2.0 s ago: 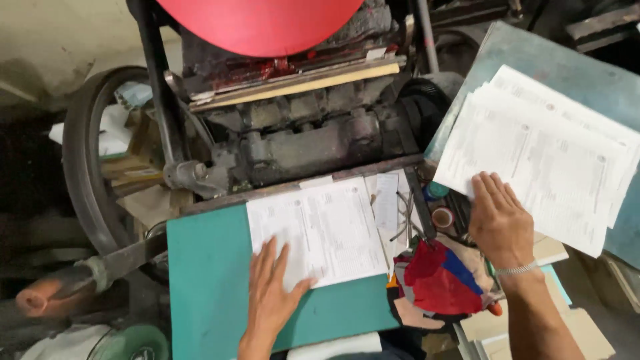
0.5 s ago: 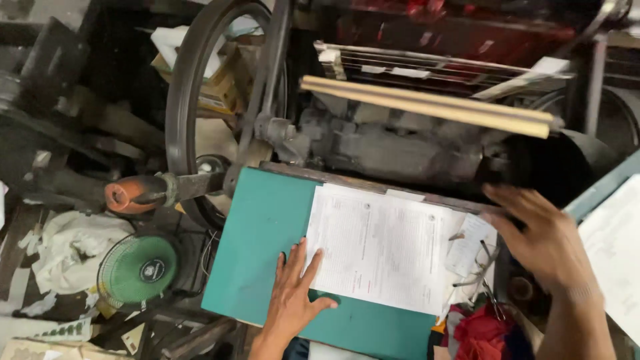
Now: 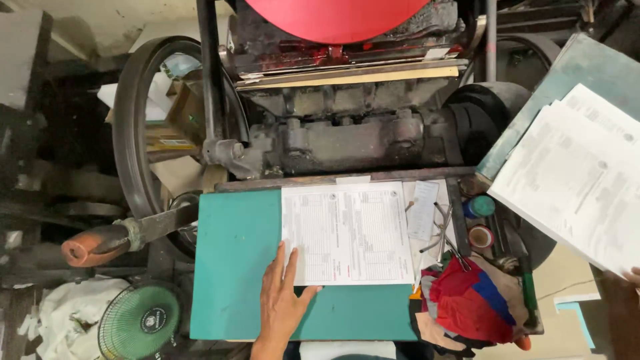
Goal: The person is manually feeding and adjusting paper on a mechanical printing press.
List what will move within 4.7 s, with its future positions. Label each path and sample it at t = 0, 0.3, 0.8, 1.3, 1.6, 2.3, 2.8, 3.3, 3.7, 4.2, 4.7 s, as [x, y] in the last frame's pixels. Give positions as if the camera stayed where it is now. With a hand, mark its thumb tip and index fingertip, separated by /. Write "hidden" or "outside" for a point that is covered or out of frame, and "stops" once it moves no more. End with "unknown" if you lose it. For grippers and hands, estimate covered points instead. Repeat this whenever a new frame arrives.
printed paper sheet: hidden hidden [350, 126] [342, 237] [348, 233] [348, 233] [348, 233] hidden hidden hidden hidden
printed paper sheet: [452, 149] [419, 138] [374, 123] [338, 103] [340, 110] [344, 123] [347, 133] [331, 228] [347, 227] stops
printed paper sheet: hidden hidden hidden hidden [556, 172] [451, 143] [396, 128] [333, 98] [337, 101] [342, 104] [347, 108]
printed paper sheet: hidden hidden hidden hidden hidden hidden hidden hidden [578, 197] [574, 191] [454, 131]
left hand: [318, 293]/[292, 251] [315, 254]/[298, 229] [328, 166]/[321, 147] [307, 288]/[287, 256] [316, 290]/[293, 254] [328, 241]/[311, 217] [327, 171]/[326, 155] [305, 283]/[291, 257] [319, 291]/[296, 251] [328, 257]/[303, 223] [349, 159]/[333, 131]

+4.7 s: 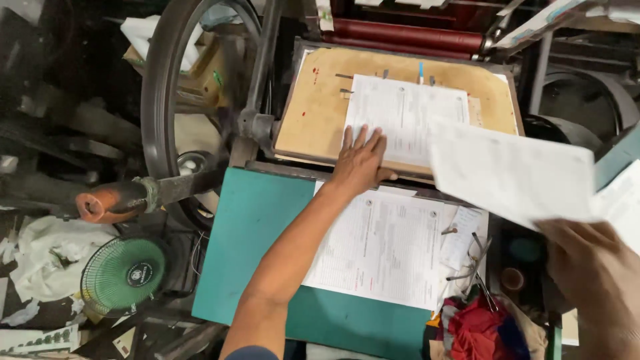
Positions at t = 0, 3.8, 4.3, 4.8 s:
printed paper sheet: [512, 175] [411, 243] [396, 254] [396, 254]
left hand: [391, 174]/[382, 140] [360, 295]/[364, 245] [353, 291]/[353, 247] [354, 292]/[339, 242]

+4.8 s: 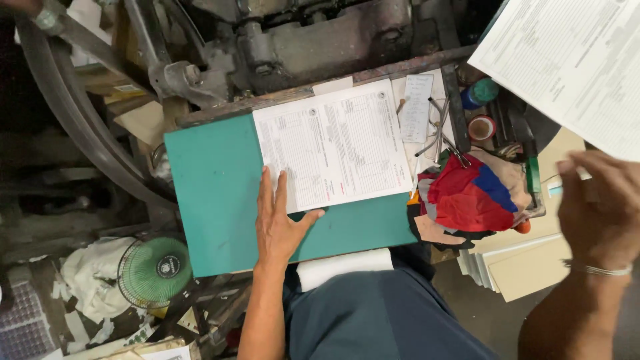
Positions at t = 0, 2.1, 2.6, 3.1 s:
knife with green handle: [533, 172] [571, 279] [523, 254] [497, 210]
white foam pad: [345, 267] hidden hidden [341, 281]
right hand: [560, 177]/[559, 171] [588, 315]/[602, 304] [541, 280]/[552, 262] [495, 225]/[506, 202]

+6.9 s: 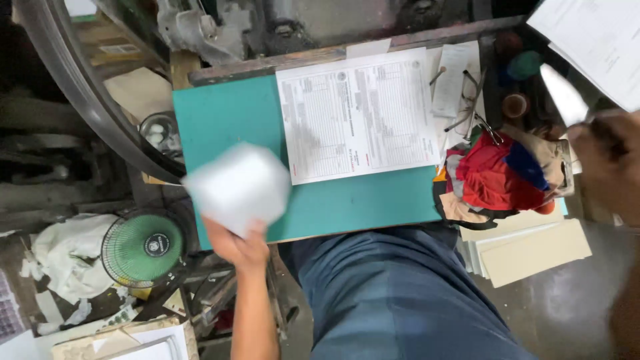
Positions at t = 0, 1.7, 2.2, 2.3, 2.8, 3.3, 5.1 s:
white foam pad: [238, 188] [394, 237] [388, 249] stops
printed paper sheet: [595, 40] [595, 40] [631, 72] [621, 60] outside outside outside
left hand: [262, 218]/[227, 192] [387, 270]/[401, 236] [347, 205]/[303, 155] [345, 201]/[304, 153] outside outside [373, 37]/outside

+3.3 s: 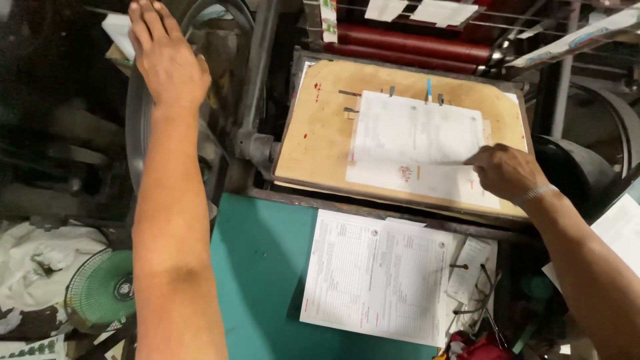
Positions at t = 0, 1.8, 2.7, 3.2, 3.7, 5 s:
printed paper sheet: [418, 132] [424, 150] [380, 287] [391, 290] [391, 290] hidden
printed paper sheet: hidden hidden hidden hidden [442, 151] [391, 276]
printed paper sheet: hidden hidden outside outside [573, 286] hidden
left hand: [196, 56]/[155, 10] [409, 207]/[394, 158] [340, 343]/[324, 287] [350, 338]/[327, 281] [406, 240]/[399, 200] [339, 318]/[323, 268]

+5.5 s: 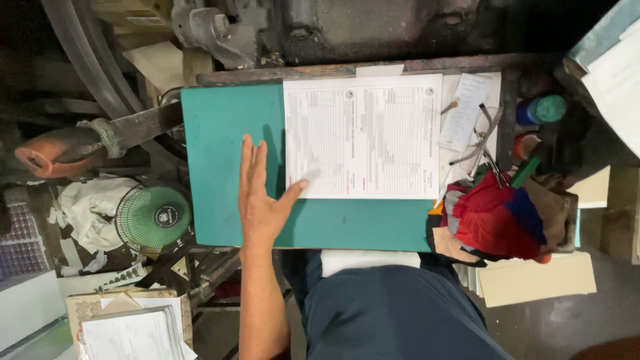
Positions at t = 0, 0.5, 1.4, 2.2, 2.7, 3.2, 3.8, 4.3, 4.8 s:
printed paper sheet: hidden outside [347, 164] [363, 153] [363, 153] hidden hidden hidden hidden
printed paper sheet: hidden [584, 53] hidden hidden outside [339, 165] [366, 153] stops
printed paper sheet: hidden hidden hidden outside [490, 13] outside hidden hidden outside
printed paper sheet: hidden hidden hidden hidden hidden hidden outside outside [584, 3]
left hand: [307, 186]/[264, 142] [375, 59]/outside [324, 234]/[284, 184] [323, 206]/[284, 164] [366, 57]/[338, 9] [295, 216]/[295, 199] [335, 222]/[298, 183] [336, 221]/[290, 163] [369, 48]/outside

